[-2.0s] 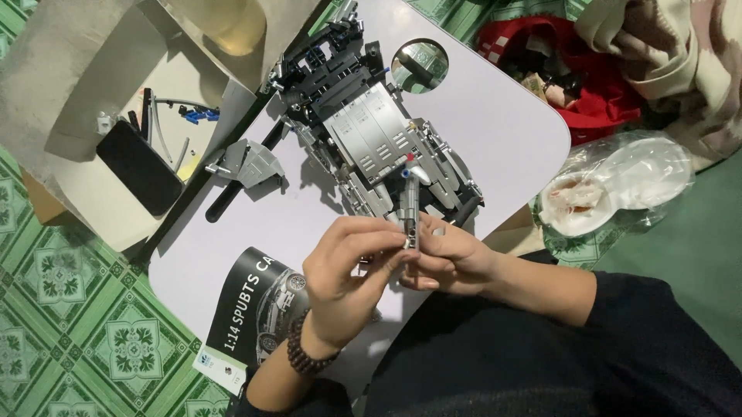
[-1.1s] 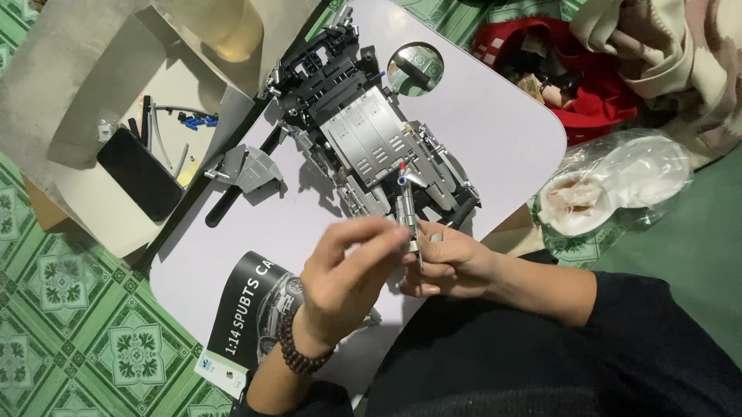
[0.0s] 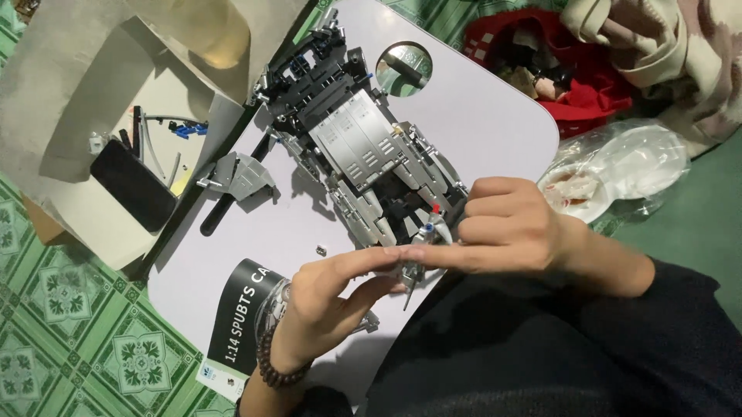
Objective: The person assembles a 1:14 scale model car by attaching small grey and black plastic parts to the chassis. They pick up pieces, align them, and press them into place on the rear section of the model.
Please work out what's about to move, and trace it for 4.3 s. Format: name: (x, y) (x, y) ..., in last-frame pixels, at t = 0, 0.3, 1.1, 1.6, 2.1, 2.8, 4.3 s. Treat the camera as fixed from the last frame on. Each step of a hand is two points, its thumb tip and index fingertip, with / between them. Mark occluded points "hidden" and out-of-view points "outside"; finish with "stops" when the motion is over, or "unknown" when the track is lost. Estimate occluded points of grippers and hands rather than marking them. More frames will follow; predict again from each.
silver door panel sub-assembly with red and blue pins: (419, 253) (417, 258) (426, 315) (405, 283) (401, 258) (414, 259) (397, 239)
small silver curved piece: (409, 271) (405, 279) hidden hidden hidden hidden (457, 204)
left hand: (397, 287)/(393, 252) (395, 293)/(395, 269) (416, 305)/(420, 294) (389, 285)/(401, 252) (381, 249)/(387, 228) (398, 246)/(409, 232) (387, 233)/(403, 212)
right hand: (429, 245)/(411, 247) (431, 244)/(415, 243) (453, 299)/(463, 282) (432, 285)/(444, 281) (422, 318)/(381, 226) (432, 258)/(391, 226) (455, 213)/(426, 208)

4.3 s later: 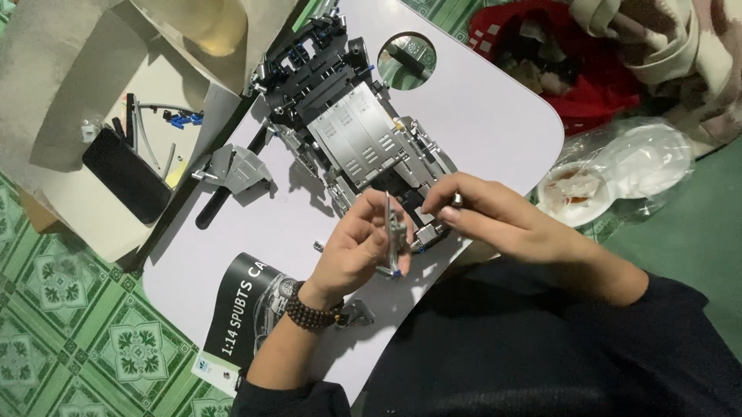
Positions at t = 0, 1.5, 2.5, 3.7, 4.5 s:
silver door panel sub-assembly with red and blue pins: (393, 235) (414, 224) (330, 274) (330, 299) (329, 309)
small silver curved piece: (457, 200) (446, 204) (384, 240) (341, 293) (351, 294)
left hand: (383, 229)/(399, 207) (399, 237)/(415, 211) (336, 283)/(330, 260) (337, 305)/(327, 291) (338, 314)/(332, 298)
right hand: (454, 210)/(424, 204) (456, 211)/(453, 197) (408, 245)/(397, 248) (359, 285)/(342, 290) (370, 287)/(355, 295)

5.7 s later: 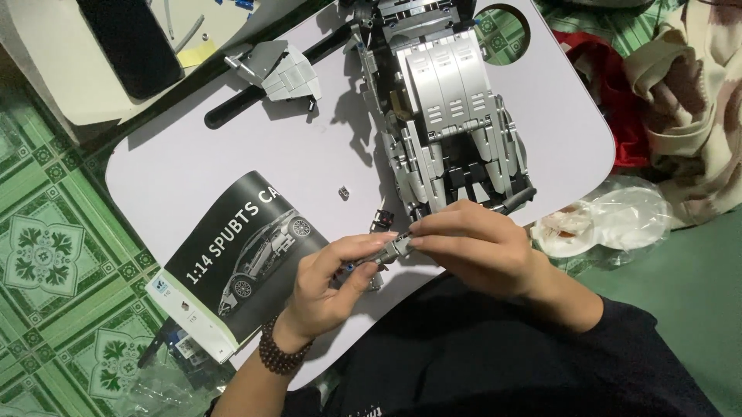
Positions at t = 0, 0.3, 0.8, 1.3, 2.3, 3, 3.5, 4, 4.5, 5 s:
silver door panel sub-assembly with red and blue pins: (380, 255) (377, 259) (377, 262) (380, 264) (390, 277) (391, 268) (393, 282) (375, 274) (379, 286) (379, 285)
left hand: (378, 260)/(385, 241) (375, 267)/(384, 243) (380, 269)/(384, 246) (375, 272)/(390, 250) (373, 280)/(385, 267) (355, 279)/(363, 266) (342, 282)/(351, 270) (338, 275)/(344, 267) (358, 287)/(366, 277) (355, 287)/(360, 279)
right hand: (424, 241)/(412, 246) (419, 236)/(406, 242) (422, 243)/(407, 246) (417, 249)/(408, 249) (417, 267)/(392, 260) (421, 275)/(419, 262) (436, 291)/(423, 260) (412, 273)/(384, 246) (405, 286)/(381, 261) (404, 282)/(381, 265)

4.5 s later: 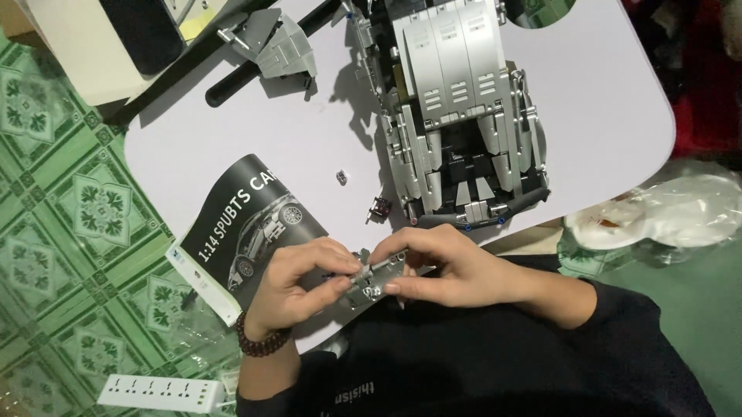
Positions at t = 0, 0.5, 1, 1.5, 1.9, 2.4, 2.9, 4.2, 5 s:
left hand: (349, 279)/(358, 270) (347, 278)/(354, 269) (357, 278)/(363, 267) (362, 284)/(372, 271) (359, 284)/(370, 275) (369, 295)/(365, 287) (369, 292)/(366, 282) (370, 303)/(363, 282) (373, 284)/(366, 261)
right hand: (390, 285)/(368, 259) (389, 282)/(369, 262) (397, 271)/(378, 258) (390, 275)/(378, 264) (389, 275)/(380, 262) (391, 284)/(381, 272) (392, 287)/(381, 272) (388, 288)/(376, 281) (406, 278)/(381, 271)

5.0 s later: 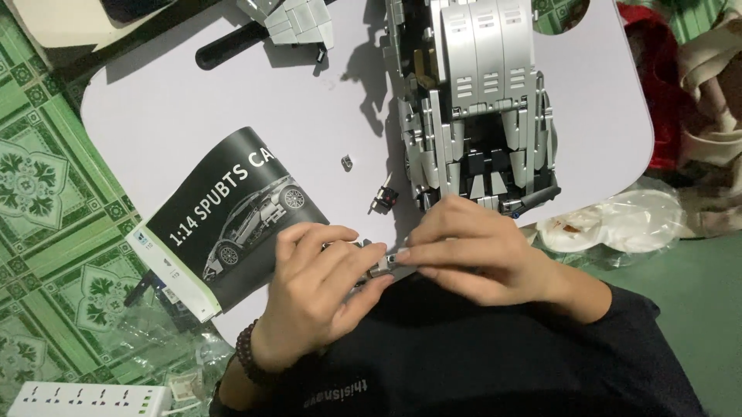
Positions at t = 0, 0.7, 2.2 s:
silver door panel sub-assembly with red and blue pins: (378, 264) (379, 266) (383, 246)
left hand: (386, 274)/(382, 250) (385, 269)/(382, 248) (375, 283)/(341, 190)
right hand: (426, 271)/(403, 262) (419, 276)/(404, 263) (439, 238)/(433, 228)

